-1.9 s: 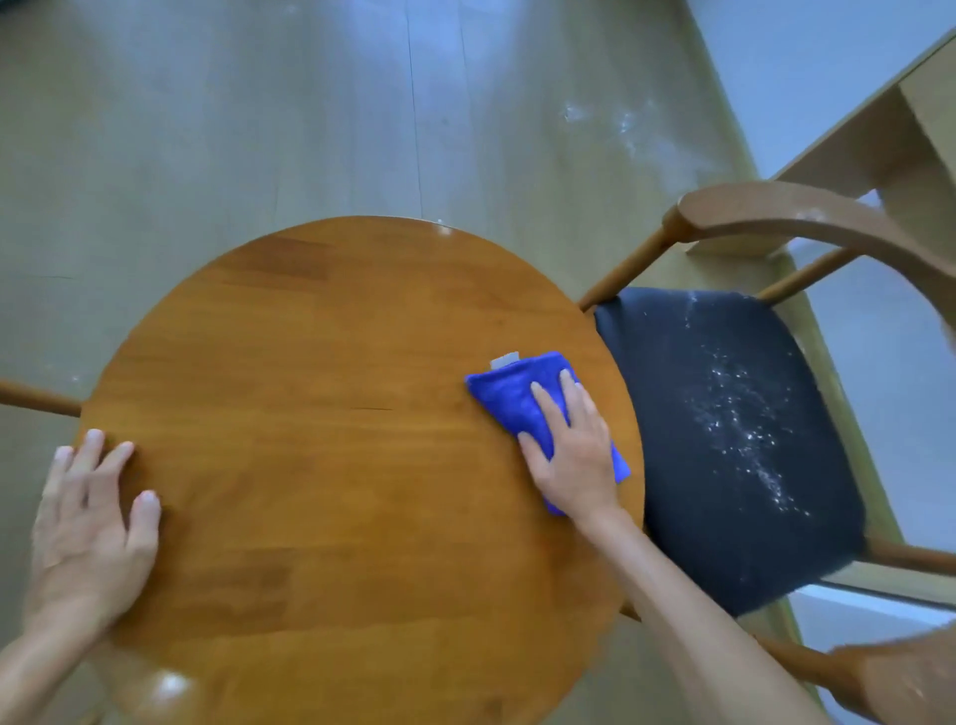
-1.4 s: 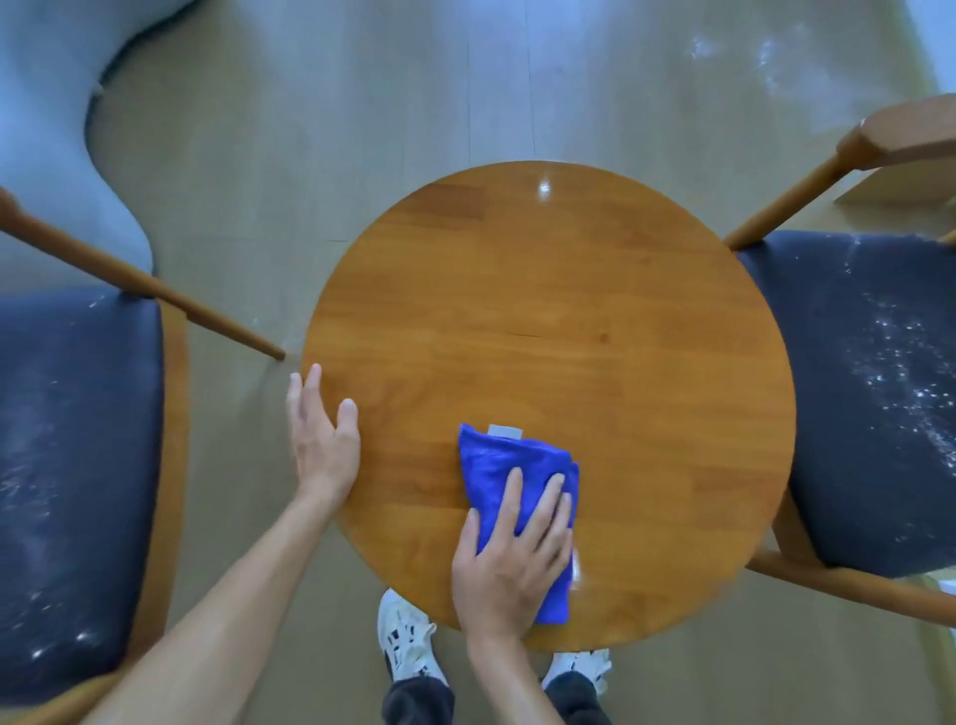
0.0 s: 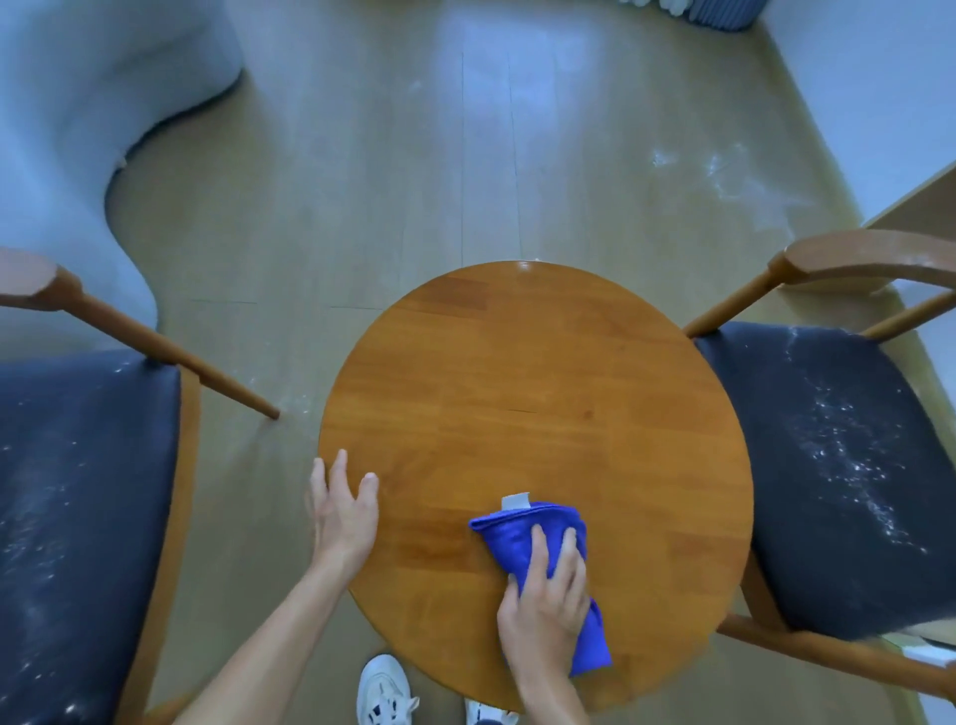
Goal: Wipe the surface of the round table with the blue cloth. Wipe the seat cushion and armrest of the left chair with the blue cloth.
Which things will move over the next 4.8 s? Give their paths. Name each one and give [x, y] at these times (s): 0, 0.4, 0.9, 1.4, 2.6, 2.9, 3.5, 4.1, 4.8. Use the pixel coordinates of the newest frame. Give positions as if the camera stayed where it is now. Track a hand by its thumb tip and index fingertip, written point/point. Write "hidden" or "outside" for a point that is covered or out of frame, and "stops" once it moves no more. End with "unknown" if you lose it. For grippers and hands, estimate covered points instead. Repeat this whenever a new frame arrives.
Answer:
blue cleaning cloth: [541, 571] [422, 542] [291, 611] outside outside outside [1, 415] outside [67, 451]
left hand: [368, 469]/[339, 448] [356, 458]/[378, 461] [242, 588]/[221, 523] outside outside outside outside outside outside
right hand: [503, 615]/[524, 551] [425, 513]/[415, 475] [267, 588]/[279, 515] outside outside outside outside outside [70, 423]/[85, 385]

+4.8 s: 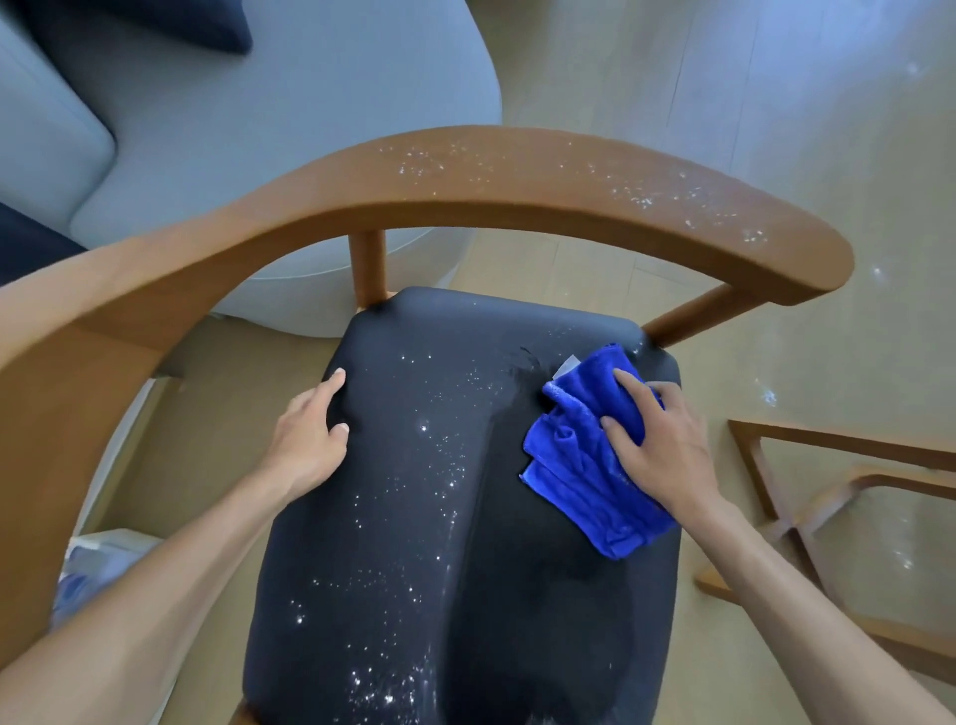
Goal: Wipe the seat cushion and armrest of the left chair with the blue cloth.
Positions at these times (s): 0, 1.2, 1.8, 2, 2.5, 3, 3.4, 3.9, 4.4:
blue cleaning cloth: [600, 451] [595, 458] [607, 362] [491, 406] [617, 343] [345, 639] [631, 405] [351, 696] [665, 380]
left hand: [337, 419]/[337, 366] [341, 423]/[336, 368] [349, 424]/[347, 367] [347, 428]/[346, 368] [347, 421]/[347, 363] [295, 403]/[317, 364] [224, 292]/[230, 170] [180, 296]/[254, 195] [168, 330]/[257, 233]
right hand: [609, 417]/[624, 368] [585, 514]/[582, 443] [597, 373]/[629, 326] [495, 452]/[489, 387] [627, 361]/[622, 307] [353, 651]/[325, 662] [639, 437]/[634, 372] [374, 676]/[339, 670] [667, 393]/[676, 340]

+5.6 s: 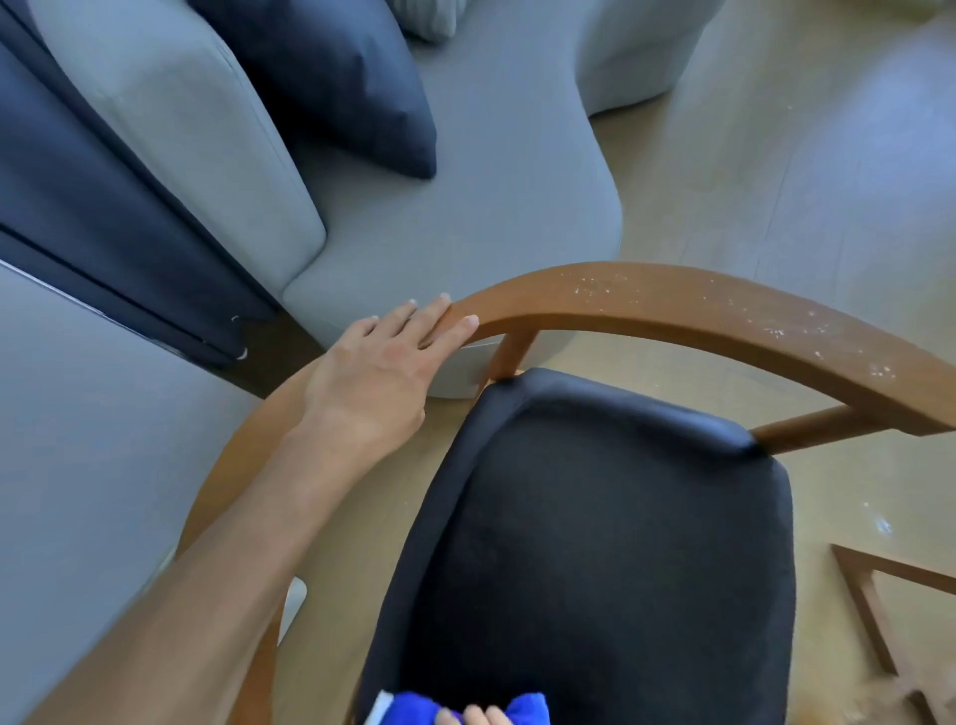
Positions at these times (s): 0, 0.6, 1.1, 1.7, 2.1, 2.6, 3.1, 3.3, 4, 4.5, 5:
blue cleaning cloth: [448, 715] [426, 592] [516, 411] [547, 441] [807, 573] [646, 719] [757, 683] [806, 678] outside outside outside
left hand: [409, 366]/[475, 296] [421, 362]/[475, 293] [421, 368]/[475, 294] [391, 378]/[460, 315] [387, 376]/[458, 316] [407, 365]/[466, 299] [502, 500]/[499, 421] [612, 594]/[595, 518] outside outside outside
right hand: outside/[457, 716] [445, 617]/[421, 589] [524, 420]/[507, 382] [566, 451]/[543, 410] [798, 592]/[827, 547] outside [781, 695]/[775, 645] [809, 658]/[809, 649] outside outside outside

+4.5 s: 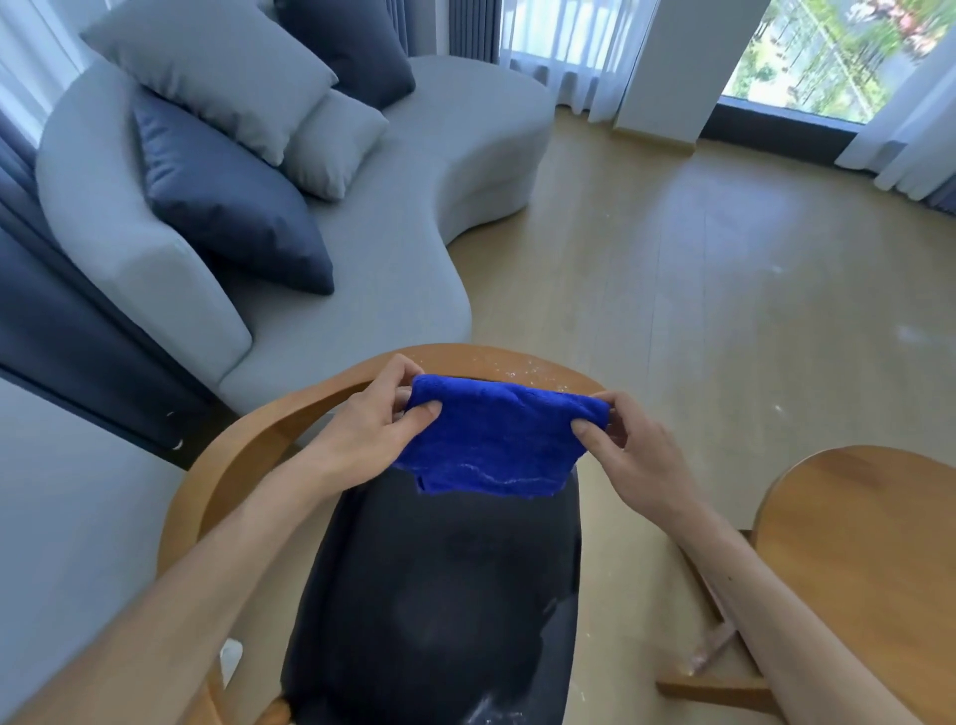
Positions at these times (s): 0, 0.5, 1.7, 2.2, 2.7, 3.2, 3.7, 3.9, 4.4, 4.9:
blue cleaning cloth: [497, 435] [508, 457] [551, 441] [502, 450] [525, 479] [502, 485] [501, 554] [504, 556] [493, 559] [472, 560]
left hand: [439, 393]/[435, 391] [519, 430]/[530, 412] [524, 459]/[517, 423] [490, 406]/[496, 402] [510, 422]/[527, 424] [363, 474]/[372, 483] [336, 503]/[347, 511] [340, 494]/[347, 502] [336, 481]/[338, 486] [346, 474]/[347, 477]
right hand: [573, 420]/[575, 412] [527, 443]/[523, 374] [597, 400]/[571, 393] [537, 455]/[527, 425] [547, 456]/[549, 407] [538, 505]/[514, 491] [556, 609]/[544, 603] [529, 559]/[530, 526] [504, 550]/[512, 537] [474, 607]/[472, 578]

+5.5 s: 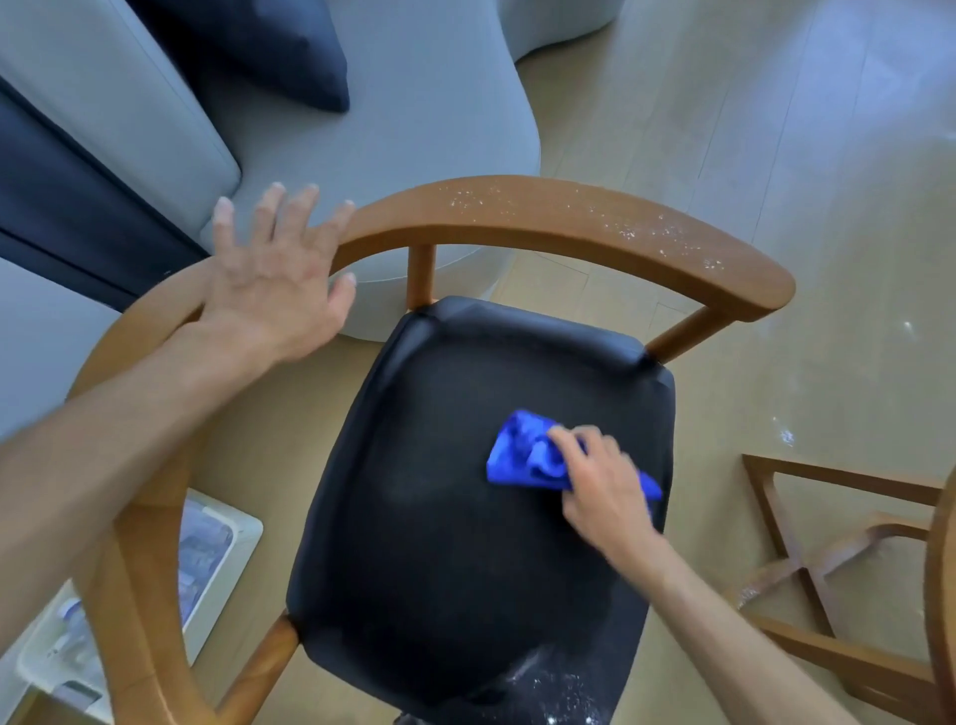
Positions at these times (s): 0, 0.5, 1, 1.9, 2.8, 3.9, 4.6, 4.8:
blue cleaning cloth: [553, 460] [535, 605] [632, 406] [485, 634] [473, 721] [531, 484] [647, 694] [685, 620]
left hand: [347, 272]/[339, 203] [344, 299]/[338, 224] [334, 304]/[334, 224] [270, 349]/[263, 263] [215, 480]/[193, 383] [216, 477]/[186, 381] stops
right hand: [581, 493]/[560, 440] [566, 657]/[535, 610] [665, 437]/[647, 394] [523, 677]/[484, 635] outside [554, 490]/[537, 466] [690, 699]/[640, 685] [727, 651]/[691, 617]

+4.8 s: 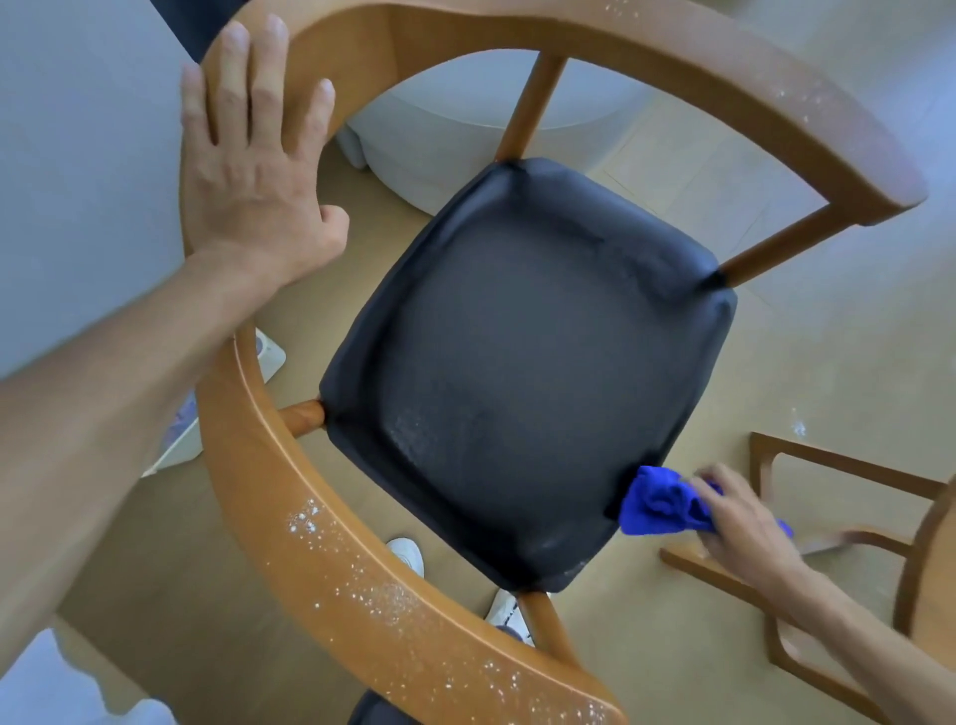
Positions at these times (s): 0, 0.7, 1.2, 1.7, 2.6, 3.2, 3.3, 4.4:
blue cleaning cloth: [680, 505] [662, 577] [514, 364] [667, 279] [679, 296] [566, 448] [627, 368] [472, 488]
right hand: [711, 537]/[687, 503] [711, 644]/[665, 606] [510, 405]/[517, 360] [684, 286]/[697, 267] [696, 323]/[698, 282] [612, 483]/[568, 440] [653, 410]/[631, 353] [517, 515]/[474, 501]

